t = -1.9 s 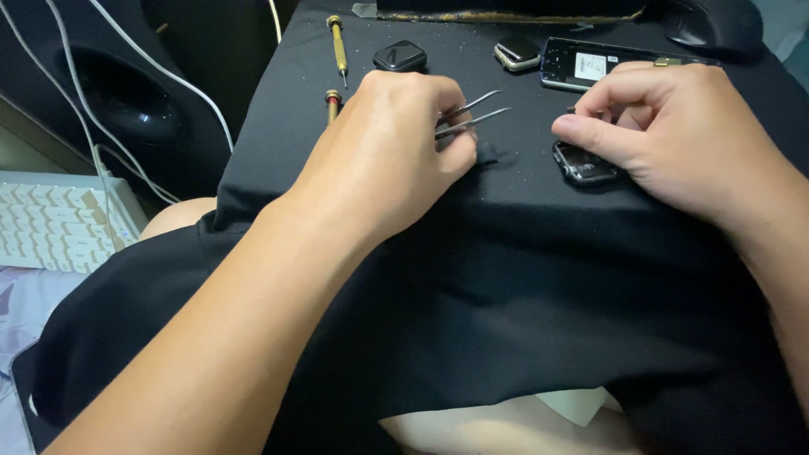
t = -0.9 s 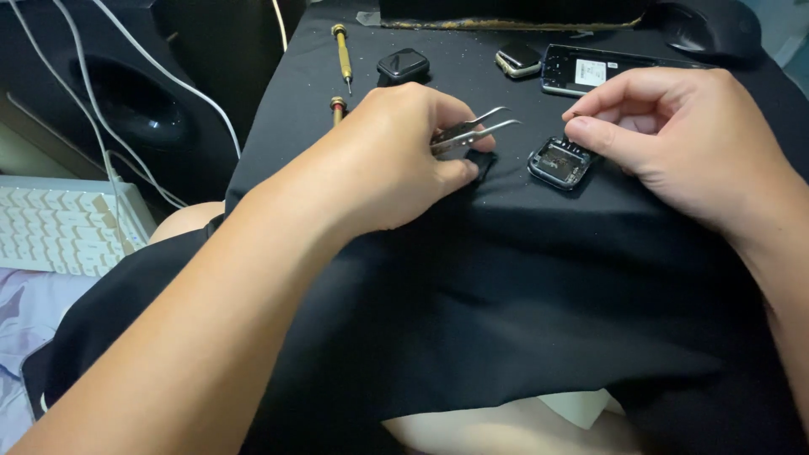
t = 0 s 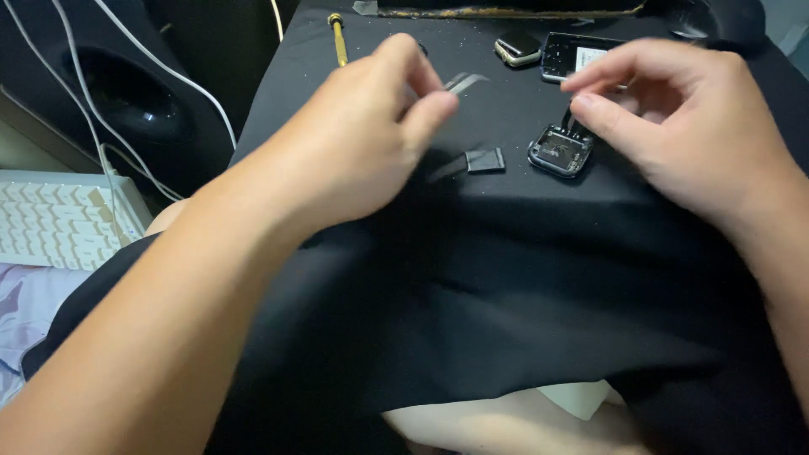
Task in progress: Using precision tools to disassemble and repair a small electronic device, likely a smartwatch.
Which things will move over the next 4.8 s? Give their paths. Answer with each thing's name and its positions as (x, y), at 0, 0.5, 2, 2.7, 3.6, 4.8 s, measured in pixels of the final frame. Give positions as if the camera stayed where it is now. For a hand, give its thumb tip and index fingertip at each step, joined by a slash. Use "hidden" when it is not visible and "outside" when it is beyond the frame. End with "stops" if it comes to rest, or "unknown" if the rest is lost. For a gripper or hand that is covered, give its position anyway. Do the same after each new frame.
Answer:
curved metal tweezers: (455, 86) (434, 152) (520, 134) (539, 123) (532, 136) (541, 135)
small black watch battery: (485, 159) (483, 159) (567, 139) (562, 140) (558, 142) hidden
left hand: (451, 105)/(435, 108) (422, 143)/(426, 183) (509, 116)/(505, 155) (522, 116)/(508, 136) (518, 126)/(508, 134) (559, 169)/(538, 142)
right hand: (573, 108)/(564, 95) (545, 171)/(505, 159) (553, 181)/(554, 64) (552, 175)/(553, 82) (551, 177)/(552, 87) (579, 110)/(561, 132)

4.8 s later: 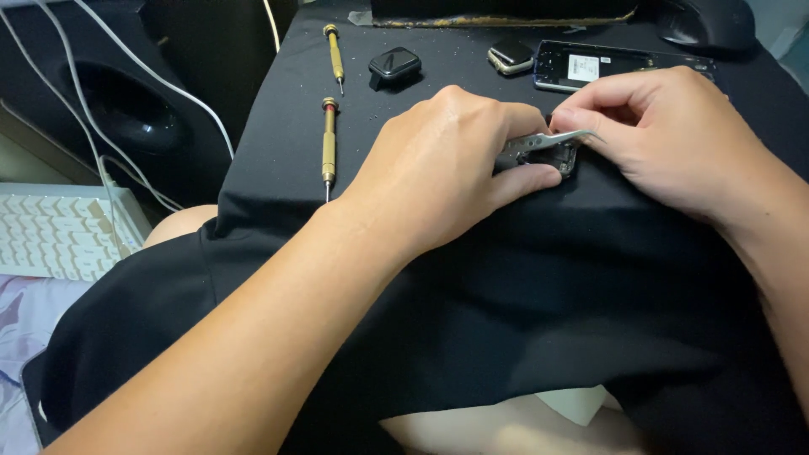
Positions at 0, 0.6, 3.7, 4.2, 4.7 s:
curved metal tweezers: (533, 143) (538, 151) (311, 115) stops
open smartwatch body with flex cables: (556, 157) (560, 153) (446, 46) stops
left hand: (550, 177)/(530, 150) (530, 169)/(533, 151) unknown
right hand: (569, 118)/(553, 140) (595, 67)/(556, 120) (653, 85)/(653, 53) (662, 96)/(654, 64) (664, 98)/(652, 72)

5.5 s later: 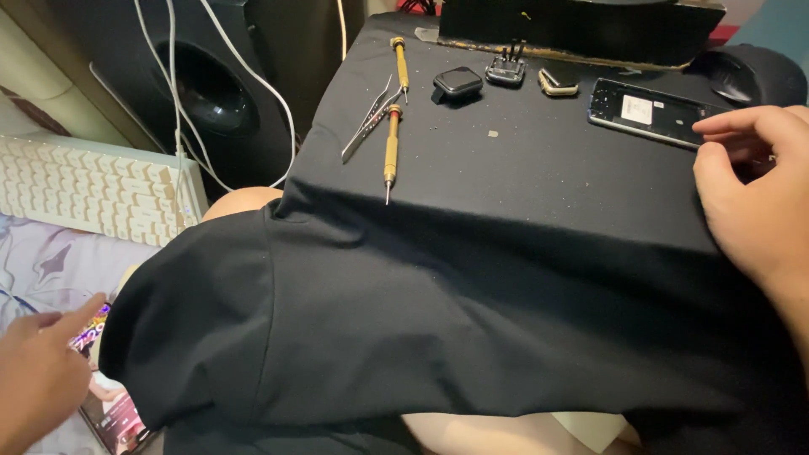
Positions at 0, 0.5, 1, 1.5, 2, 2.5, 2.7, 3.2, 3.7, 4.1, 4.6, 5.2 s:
left hand: (87, 354)/(76, 373) (68, 340)/(65, 322) (113, 375)/(67, 322) (67, 354)/(68, 323) (111, 398)/(37, 329) (113, 405)/(28, 333) (142, 418)/(45, 324) (80, 383)/(40, 341) (84, 372)/(51, 334) (57, 354)/(61, 327) (87, 341)/(56, 332) (96, 354)/(62, 332)

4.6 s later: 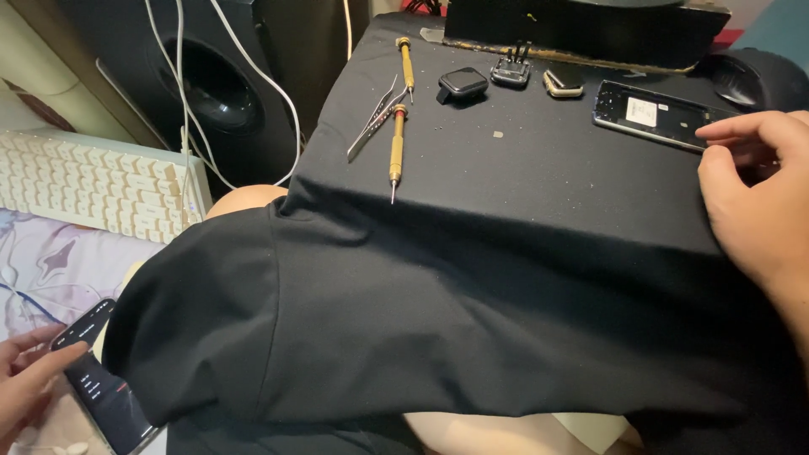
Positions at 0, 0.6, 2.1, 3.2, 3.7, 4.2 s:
left hand: (89, 341)/(58, 332) (97, 354)/(64, 332) (98, 356)/(61, 330) (79, 322)/(62, 334) (97, 300)/(63, 345) (124, 323)/(51, 313)
right hand: (722, 151)/(703, 136) (719, 151)/(700, 135) (719, 149)/(700, 134) (718, 152)/(700, 136) (734, 148)/(712, 136) (794, 152)/(783, 117)

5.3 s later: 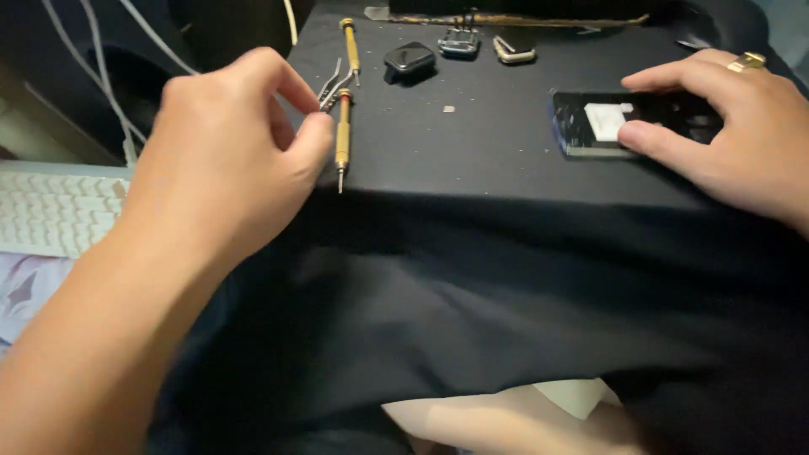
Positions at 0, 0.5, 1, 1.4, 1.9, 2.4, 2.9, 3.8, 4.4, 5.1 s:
opened phone chassis with white label: (638, 124) (622, 138) (620, 140) (614, 138) (593, 152) stops
gold precision screwdriver: (351, 49) (356, 51) (395, 47) (447, 43) (473, 40) (478, 44) (486, 44) (521, 44) (523, 46) outside
left hand: (312, 126)/(308, 130) (354, 41)/(327, 48) outside/(408, 36) (462, 67)/(438, 29) (493, 63)/outside (494, 71)/outside (498, 76)/outside (529, 82)/outside (521, 86)/outside (474, 28)/outside
right hand: (629, 130)/(630, 85) (596, 134)/(592, 98) (586, 140)/(572, 105) (583, 154)/(591, 100) (562, 188)/(548, 114) (562, 183)/(552, 112) (563, 178)/(551, 111) (563, 174)/(552, 111) (562, 172)/(552, 112) (570, 220)/(546, 116)

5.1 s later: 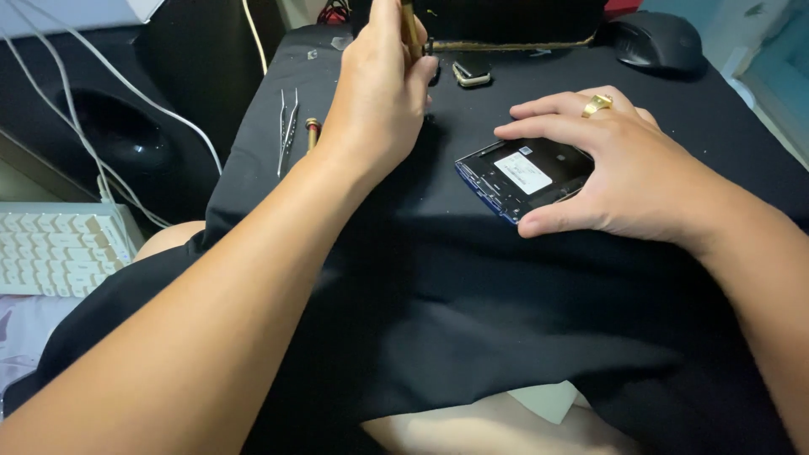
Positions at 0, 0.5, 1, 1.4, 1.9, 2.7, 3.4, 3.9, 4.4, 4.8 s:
gold precision screwdriver: (411, 33) (381, 39) (431, 70) (438, 72) (431, 85) (483, 79) (465, 84) (461, 85) (382, 41) (382, 31)
left hand: (424, 61)/(421, 32) (404, 48)/(387, 24) (450, 87)/(422, 16) (456, 88)/(426, 12) (452, 112)/(418, 10) (480, 109)/outside (472, 119)/outside (476, 118)/(459, 1) (407, 59)/(390, 41) (400, 42)/(390, 35)
right hand: (525, 233)/(497, 137) (517, 220)/(500, 132) (516, 220)/(500, 131) (516, 218)/(501, 131) (516, 217)/(502, 130) (516, 217)/(503, 131) (515, 216)/(502, 131) (514, 214)/(502, 129) (510, 200)/(506, 124) (509, 199)/(505, 124)

